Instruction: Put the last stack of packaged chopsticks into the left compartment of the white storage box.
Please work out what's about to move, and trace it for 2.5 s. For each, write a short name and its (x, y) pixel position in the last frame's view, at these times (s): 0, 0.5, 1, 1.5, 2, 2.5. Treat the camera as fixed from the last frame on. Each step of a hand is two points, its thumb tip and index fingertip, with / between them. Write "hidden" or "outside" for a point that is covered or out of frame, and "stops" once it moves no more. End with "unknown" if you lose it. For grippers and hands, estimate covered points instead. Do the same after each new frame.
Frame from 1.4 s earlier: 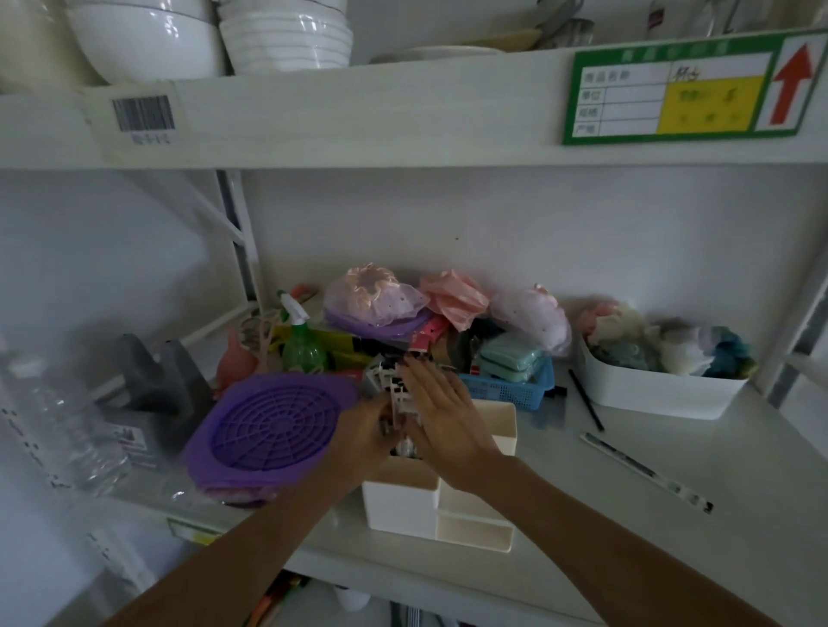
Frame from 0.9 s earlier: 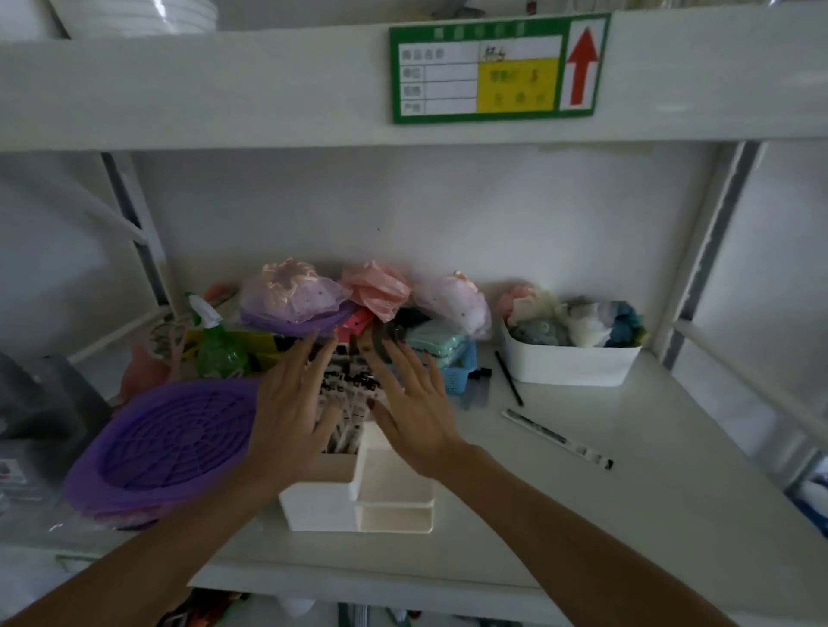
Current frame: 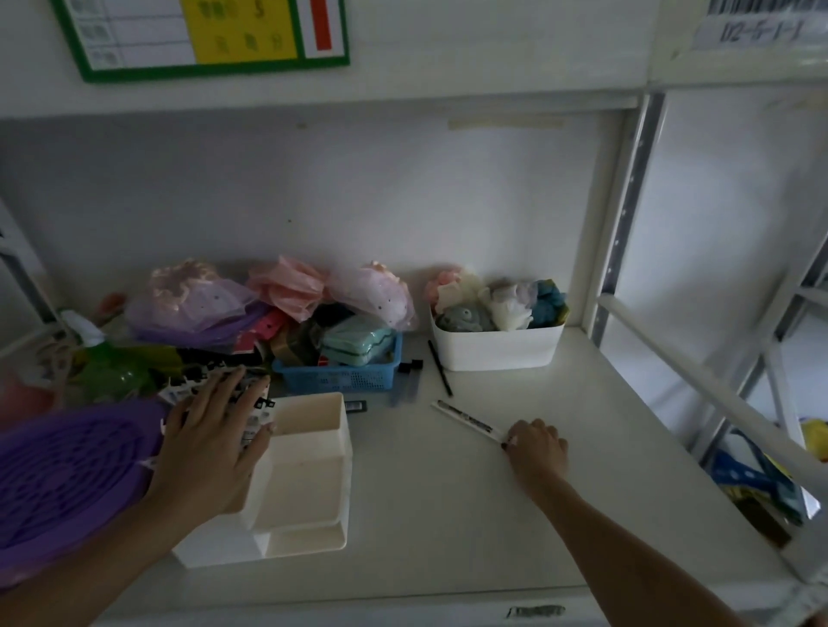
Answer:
long white packet of chopsticks with black print: (483, 428) (489, 408) (200, 381) (164, 391) (163, 439) hidden
left hand: (277, 410)/(259, 395) (256, 409)/(245, 370) (207, 410)/(188, 345) (211, 387)/(215, 389) (209, 432)/(207, 404) outside
right hand: (510, 440)/(513, 432) (529, 424)/(521, 420) (291, 306)/(288, 311) (181, 292)/(180, 288) (198, 382)/(208, 384) (226, 452)/(199, 418)

